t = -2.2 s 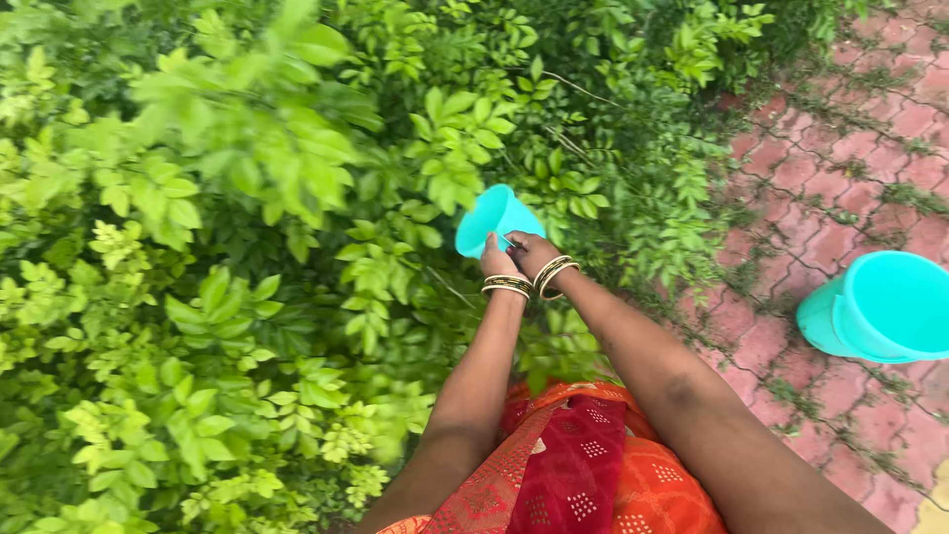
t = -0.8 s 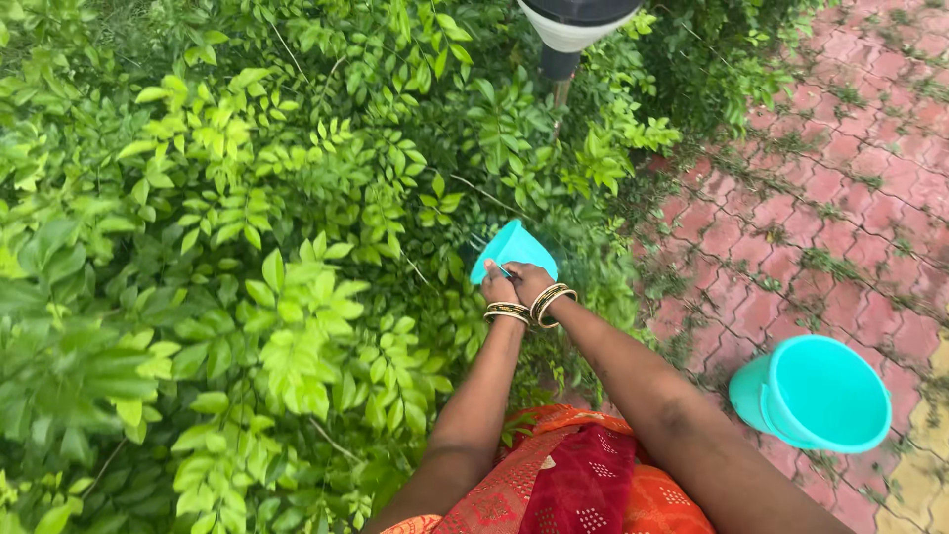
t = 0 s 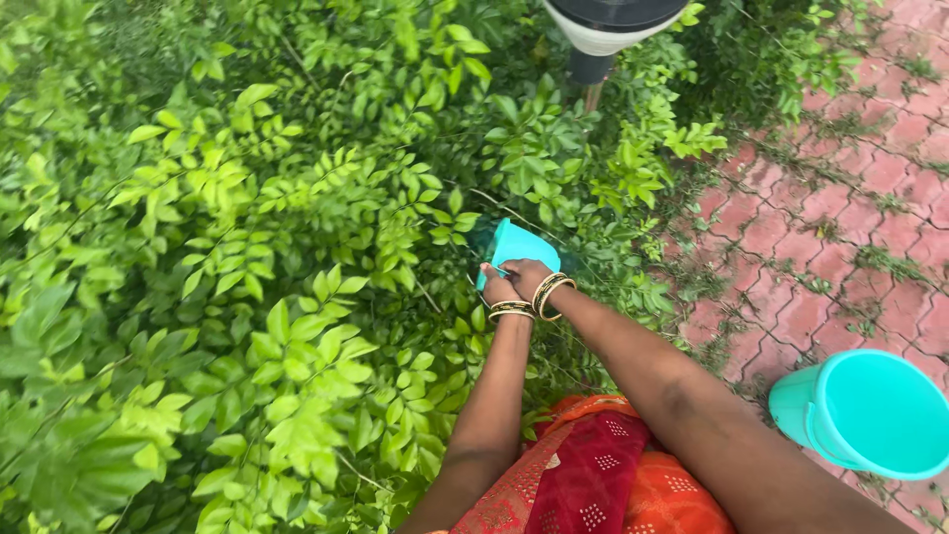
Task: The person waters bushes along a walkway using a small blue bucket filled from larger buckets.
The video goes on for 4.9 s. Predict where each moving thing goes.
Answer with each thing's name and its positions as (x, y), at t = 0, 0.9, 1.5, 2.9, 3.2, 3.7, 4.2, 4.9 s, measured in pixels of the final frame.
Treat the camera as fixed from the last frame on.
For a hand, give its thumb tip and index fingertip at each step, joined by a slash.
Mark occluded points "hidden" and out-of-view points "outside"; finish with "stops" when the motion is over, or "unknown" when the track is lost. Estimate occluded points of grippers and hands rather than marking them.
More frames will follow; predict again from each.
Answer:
small turquoise plastic mug: (520, 249) (616, 202) (652, 168) (645, 86) (670, 77) (761, 55) (809, 45) (754, 15)
left hand: (482, 266)/(508, 265) (569, 219)/(592, 221) (651, 189)/(658, 200) (607, 108)/(625, 107) (659, 87)/(675, 89) (747, 67)/(756, 83) (793, 45)/(801, 64) (716, 28)/(732, 33)
right hand: (507, 278)/(500, 272) (605, 231)/(593, 224) (677, 209)/(667, 197) (638, 118)/(624, 108) (677, 111)/(666, 97) (772, 84)/(760, 68) (805, 77)/(798, 63) (738, 47)/(729, 32)

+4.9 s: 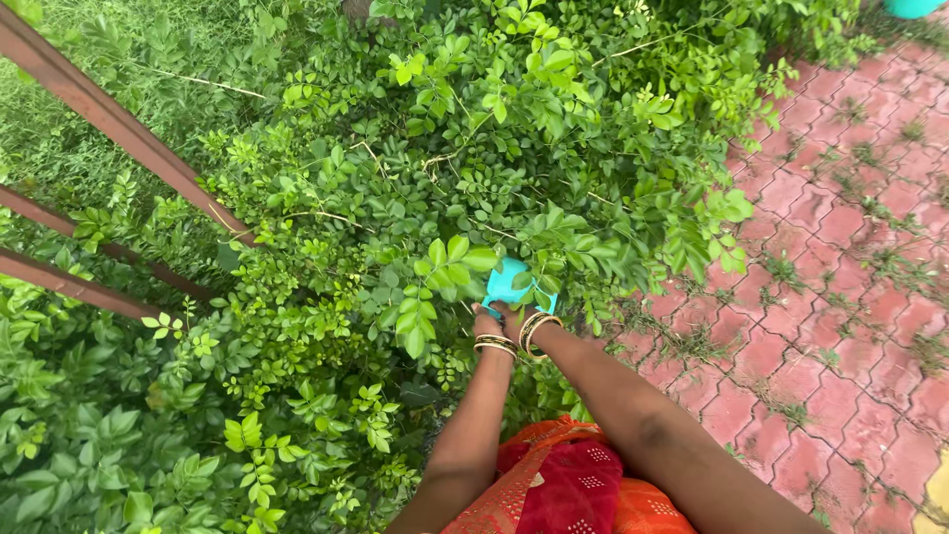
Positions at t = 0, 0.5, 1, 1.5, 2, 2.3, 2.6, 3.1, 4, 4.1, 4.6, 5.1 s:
small turquoise plastic mug: (517, 286) (503, 286) (580, 278) (638, 253) (662, 221) (662, 189) (649, 187) (641, 134) (644, 126) (647, 120) (670, 60) (664, 79)
left hand: (472, 300)/(497, 301) (480, 293)/(495, 289) (585, 282)/(591, 284) (614, 252)/(623, 246) (631, 224)/(645, 219) (641, 199)/(653, 194) (665, 188)/(659, 190) (658, 150)/(656, 158) (620, 142)/(634, 132) (632, 131)/(643, 123) (678, 73)/(679, 77) (652, 71)/(670, 77)
right hand: (494, 328)/(490, 303) (501, 319)/(500, 304) (593, 302)/(593, 297) (627, 273)/(625, 267) (644, 241)/(639, 236) (651, 212)/(646, 208) (672, 206)/(661, 207) (664, 161)/(653, 163) (643, 156)/(628, 152) (650, 148)/(640, 140) (689, 78)/(684, 83) (659, 90)/(658, 96)

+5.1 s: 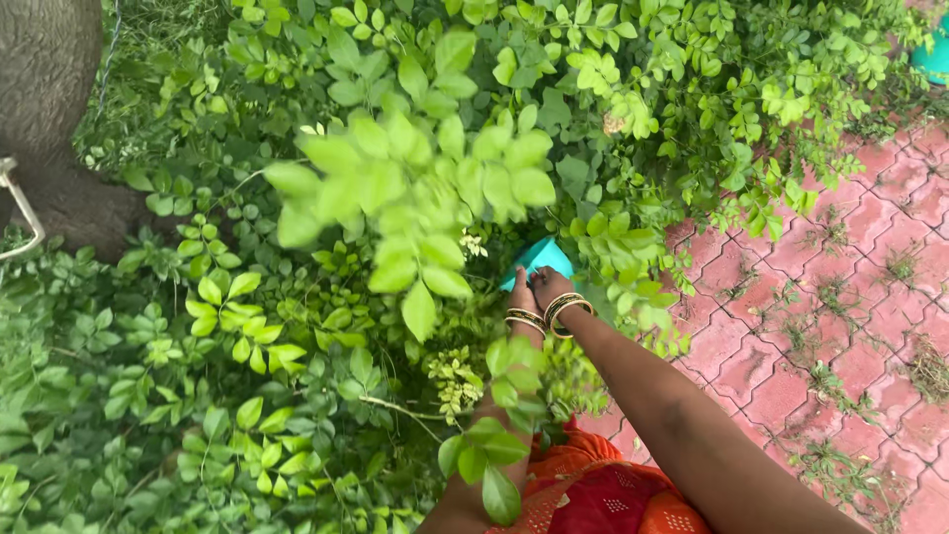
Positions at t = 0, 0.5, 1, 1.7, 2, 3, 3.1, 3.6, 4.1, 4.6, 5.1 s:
small turquoise plastic mug: (538, 261) (531, 262) (578, 219) (641, 194) (619, 175) (619, 172) (625, 164) (725, 92) (750, 157) (710, 128) (699, 129)
left hand: (518, 257)/(542, 267) (516, 257)/(539, 261) (626, 235)/(625, 241) (658, 194)/(665, 212) (622, 167)/(631, 169) (604, 155)/(612, 158) (623, 149)/(632, 151) (756, 103)/(755, 116) (776, 139)/(771, 157) (717, 114)/(718, 126) (673, 105)/(677, 116)
right hand: (533, 274)/(537, 271) (524, 276)/(531, 280) (629, 223)/(615, 233) (659, 218)/(651, 216) (626, 190)/(619, 180) (614, 158)/(611, 176) (628, 152)/(625, 173) (756, 100)/(746, 104) (769, 151)/(758, 156) (720, 123)/(710, 135) (692, 120)/(685, 127)

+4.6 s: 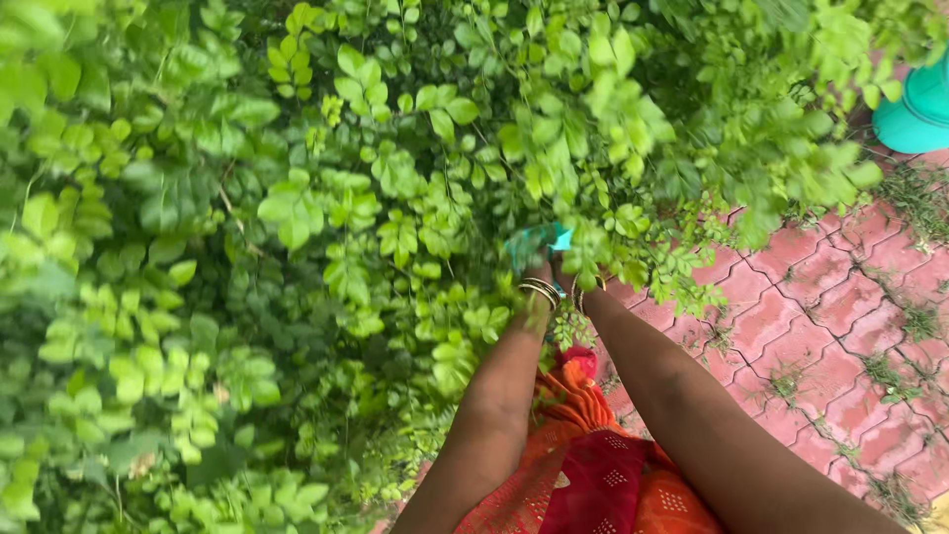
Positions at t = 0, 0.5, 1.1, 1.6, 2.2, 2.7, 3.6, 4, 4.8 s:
small turquoise plastic mug: (538, 249) (535, 242) (561, 237) (662, 226) (674, 189) (689, 167) (715, 166) (839, 151) (872, 120)
left hand: (544, 238)/(552, 245) (503, 217)/(516, 222) (570, 224)/(586, 232) (669, 216)/(675, 229) (673, 189)/(671, 197) (726, 213)/(710, 177) (712, 145)/(713, 155) (857, 136)/(854, 147) (857, 82)/(851, 103)
right hand: (545, 248)/(543, 253) (529, 231)/(528, 233) (578, 250)/(570, 249) (668, 248)/(654, 245) (679, 206)/(665, 204) (632, 140)/(627, 147) (711, 154)/(709, 176) (845, 144)/(828, 163) (849, 95)/(840, 110)

